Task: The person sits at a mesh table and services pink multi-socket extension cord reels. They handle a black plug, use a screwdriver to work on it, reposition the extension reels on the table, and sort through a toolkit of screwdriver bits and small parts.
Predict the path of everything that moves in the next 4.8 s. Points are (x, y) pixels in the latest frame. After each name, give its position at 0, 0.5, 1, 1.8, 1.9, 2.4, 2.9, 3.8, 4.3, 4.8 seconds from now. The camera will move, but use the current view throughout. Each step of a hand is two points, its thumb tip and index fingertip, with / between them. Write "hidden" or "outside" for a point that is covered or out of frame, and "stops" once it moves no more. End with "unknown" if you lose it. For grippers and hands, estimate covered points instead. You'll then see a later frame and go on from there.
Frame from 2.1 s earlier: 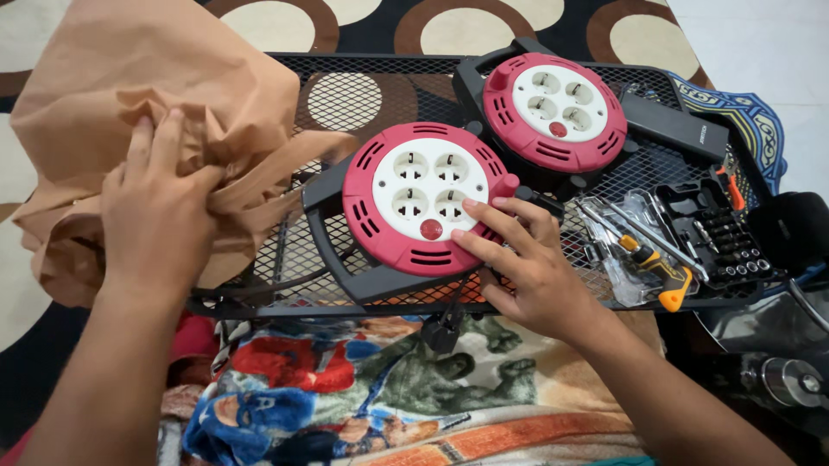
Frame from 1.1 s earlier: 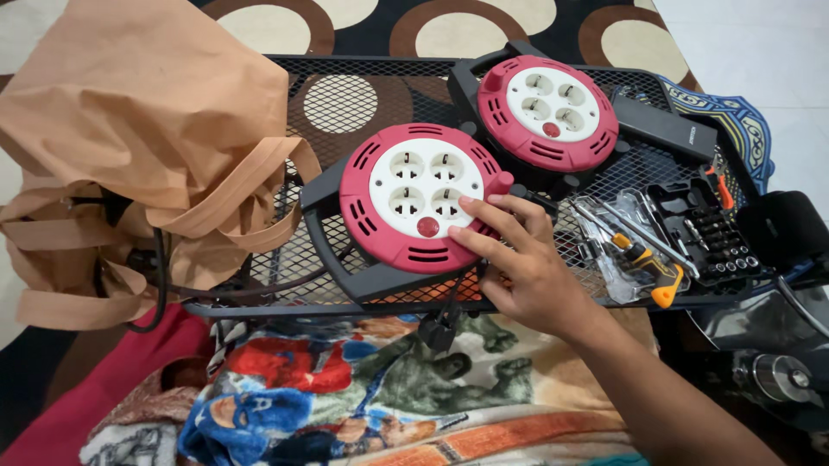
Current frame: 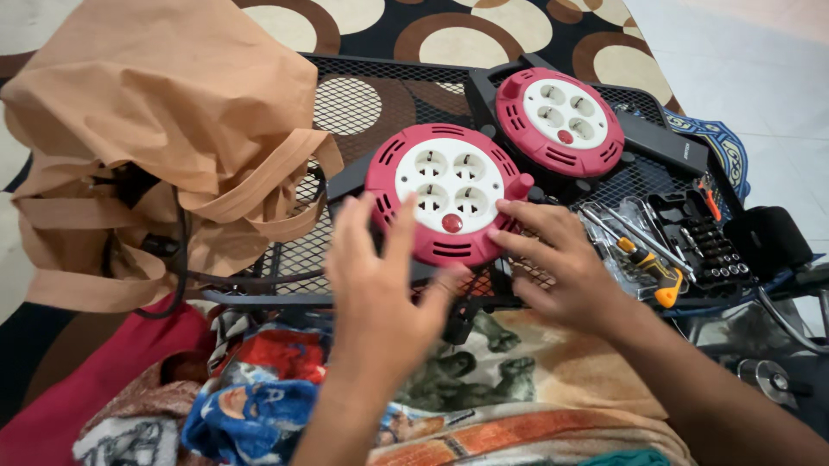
tan fabric tote bag: (163, 140) (154, 136) (146, 139) (153, 147) stops
left hand: (459, 258)/(407, 191) (300, 193)/(283, 175) (247, 197)/(249, 180) (403, 215)/(380, 164) (390, 202)/(368, 158) (362, 175)/(349, 164) (354, 180)/(351, 173) (375, 176)/(367, 169) (372, 174)/(366, 168) (347, 154)/(331, 130)
right hand: (521, 274)/(494, 233) (513, 258)/(492, 225) (506, 266)/(491, 228) (502, 265)/(493, 223) (501, 265)/(492, 223) (498, 268)/(490, 226) (500, 268)/(487, 229) (553, 192)/(566, 124) (550, 189)/(564, 126) (546, 190)/(564, 126)

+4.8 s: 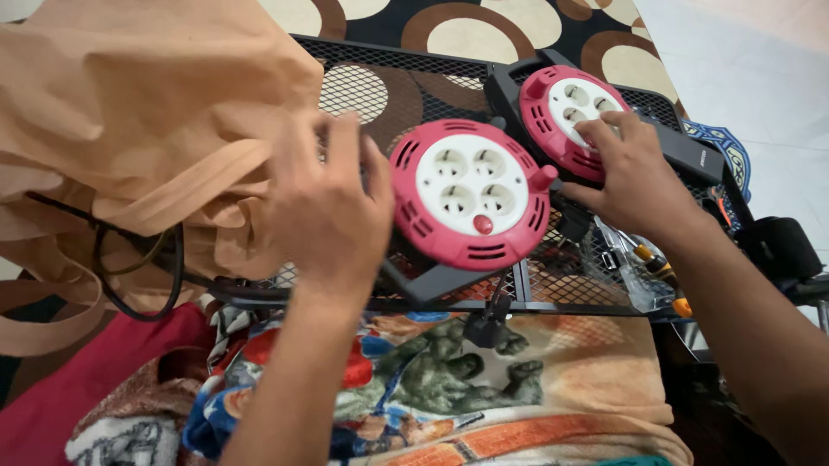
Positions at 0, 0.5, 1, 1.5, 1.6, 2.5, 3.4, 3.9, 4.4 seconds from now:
pink cord reel with universal sockets: (469, 197) (469, 197) (469, 197) (462, 198) (465, 197) (482, 191) (499, 192) (481, 199) (477, 198)
pink cord reel with round sockets: (576, 122) (575, 123) (576, 120) (578, 112) (574, 98) outside (308, 62) (325, 65) (325, 65)
left hand: (367, 149)/(352, 123) (252, 162)/(202, 109) (244, 168)/(209, 128) (436, 191)/(391, 142) (416, 186)/(378, 147) (411, 181)/(390, 152) (434, 196)/(413, 163) (422, 193)/(397, 152) (498, 272)/(456, 194)
right hand: (561, 192)/(583, 128) (559, 191)/(578, 127) (558, 189)/(576, 122) (565, 183)/(590, 117) (565, 172)/(591, 102) (400, 39)/outside (306, 136)/(305, 36) (644, 190)/(657, 162) (629, 265)/(642, 248)

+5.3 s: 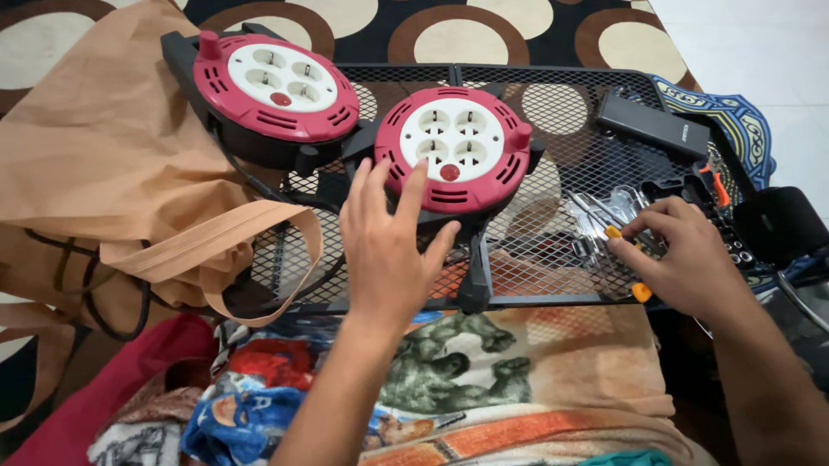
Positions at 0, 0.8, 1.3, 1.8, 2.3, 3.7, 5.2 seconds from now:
black power plug: (474, 293) (503, 268) (547, 233) (546, 223) (541, 218) (525, 222) (537, 222)
slim silver screwdriver: (624, 223) (630, 214) (661, 181) (653, 210) (626, 219) (577, 237) (591, 237)
left hand: (454, 228)/(423, 163) (529, 282)/(512, 238) (559, 264)/(543, 209) (554, 247)/(549, 180) (537, 244)/(549, 175) (522, 228)/(526, 196) (543, 236)/(539, 203)
right hand: (615, 248)/(628, 239) (634, 234)/(635, 226) (667, 213)/(654, 210) (664, 232)/(665, 204) (654, 224)/(640, 216) (593, 250)/(588, 237) (596, 249)/(616, 237)

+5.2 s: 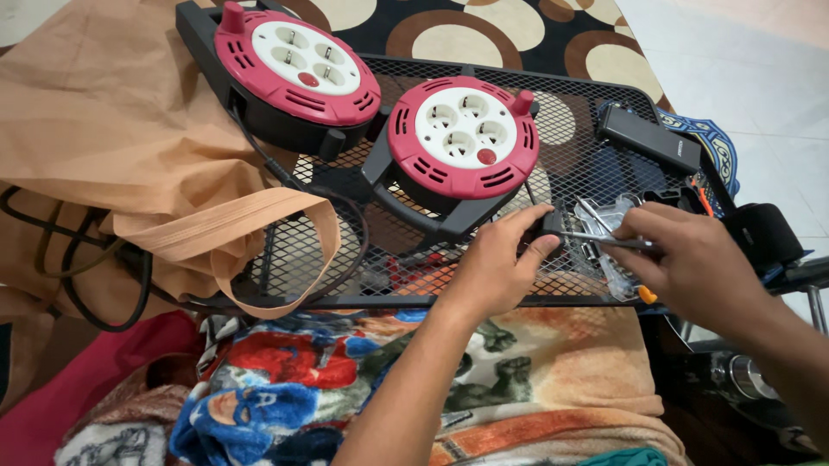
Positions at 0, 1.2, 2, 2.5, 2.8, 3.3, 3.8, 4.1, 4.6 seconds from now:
black power plug: (549, 227) (548, 227) (551, 227) (549, 228) (546, 227) (544, 226) (544, 226) (535, 230) (521, 232)
slim silver screwdriver: (611, 242) (612, 245) (617, 245) (599, 226) (597, 224) (597, 225) (571, 224) (568, 223) (539, 231)
left hand: (554, 240)/(549, 209) (556, 240)/(549, 208) (557, 241)/(551, 211) (555, 244)/(548, 210) (556, 243)/(546, 210) (554, 239)/(543, 209) (552, 234)/(544, 210) (544, 241)/(535, 209) (531, 246)/(520, 219)
right hand: (602, 255)/(619, 245) (609, 257)/(631, 250) (599, 261)/(617, 254) (571, 244)/(571, 231) (565, 239)/(574, 235) (565, 239)/(564, 228) (560, 231)/(563, 225) (549, 242)/(552, 238) (532, 247)/(536, 240)

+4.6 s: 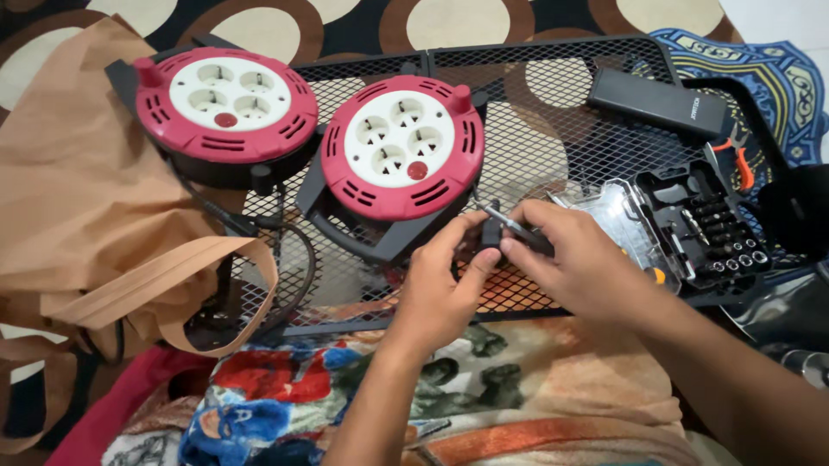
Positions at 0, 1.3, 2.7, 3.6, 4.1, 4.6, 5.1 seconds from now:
black power plug: (491, 233) (499, 227) (506, 227) (504, 225) (500, 231) (505, 230) (517, 229)
slim silver screwdriver: (516, 228) (565, 246) (606, 236) (650, 204) (652, 212) (558, 225) (554, 229)
left hand: (496, 250)/(488, 219) (501, 243)/(504, 206) (513, 244)/(511, 205) (510, 244)/(502, 206) (503, 251)/(497, 214) (506, 250)/(501, 217) (515, 246)/(513, 214)
right hand: (507, 247)/(514, 238) (571, 259)/(574, 249) (587, 251)/(594, 220) (621, 212)/(625, 202) (638, 225)/(645, 209) (527, 260)/(526, 209) (525, 260)/(522, 211)

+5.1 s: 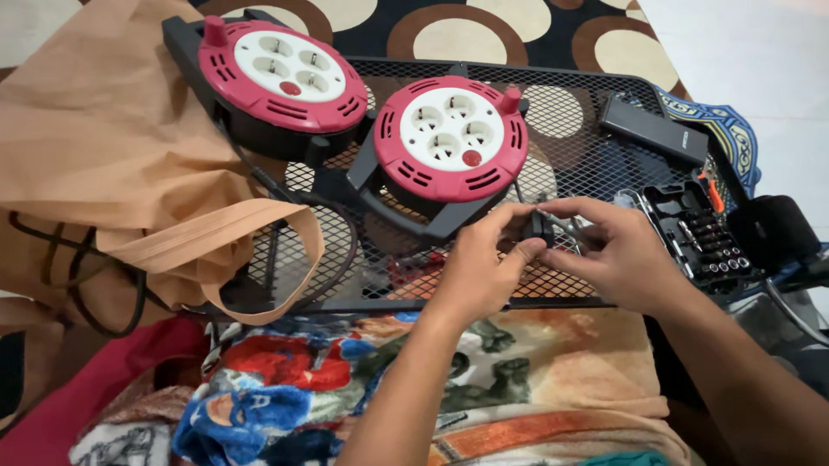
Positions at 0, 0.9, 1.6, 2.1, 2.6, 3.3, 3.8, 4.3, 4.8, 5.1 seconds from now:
black power plug: (540, 228) (552, 240) (531, 233) (531, 233) (537, 234) (536, 241) (542, 242) (553, 238) (551, 229) (560, 224)
black plug cover: hidden (531, 221) (600, 303) (651, 224) (617, 203) (618, 208) (617, 209) hidden hidden hidden
slim silver screwdriver: (571, 230) (586, 235) (646, 285) (687, 203) (640, 197) (629, 194) (624, 197) (631, 215) stops
left hand: (539, 242)/(536, 214) (537, 233)/(534, 206) (613, 318)/(600, 278) (542, 258)/(528, 230) (512, 238)/(512, 230) (503, 247)/(509, 237) (513, 254)/(515, 243) (529, 258)/(533, 243) (530, 239)/(528, 230) (547, 229)/(537, 230)
right hand: (544, 257)/(541, 214) (562, 258)/(568, 217) (616, 304)/(602, 279) (659, 230)/(655, 220) (622, 213)/(630, 194) (625, 215)/(631, 191) (622, 215)/(636, 188) (544, 260)/(536, 228) (563, 236)/(546, 216) (563, 243)/(548, 214)

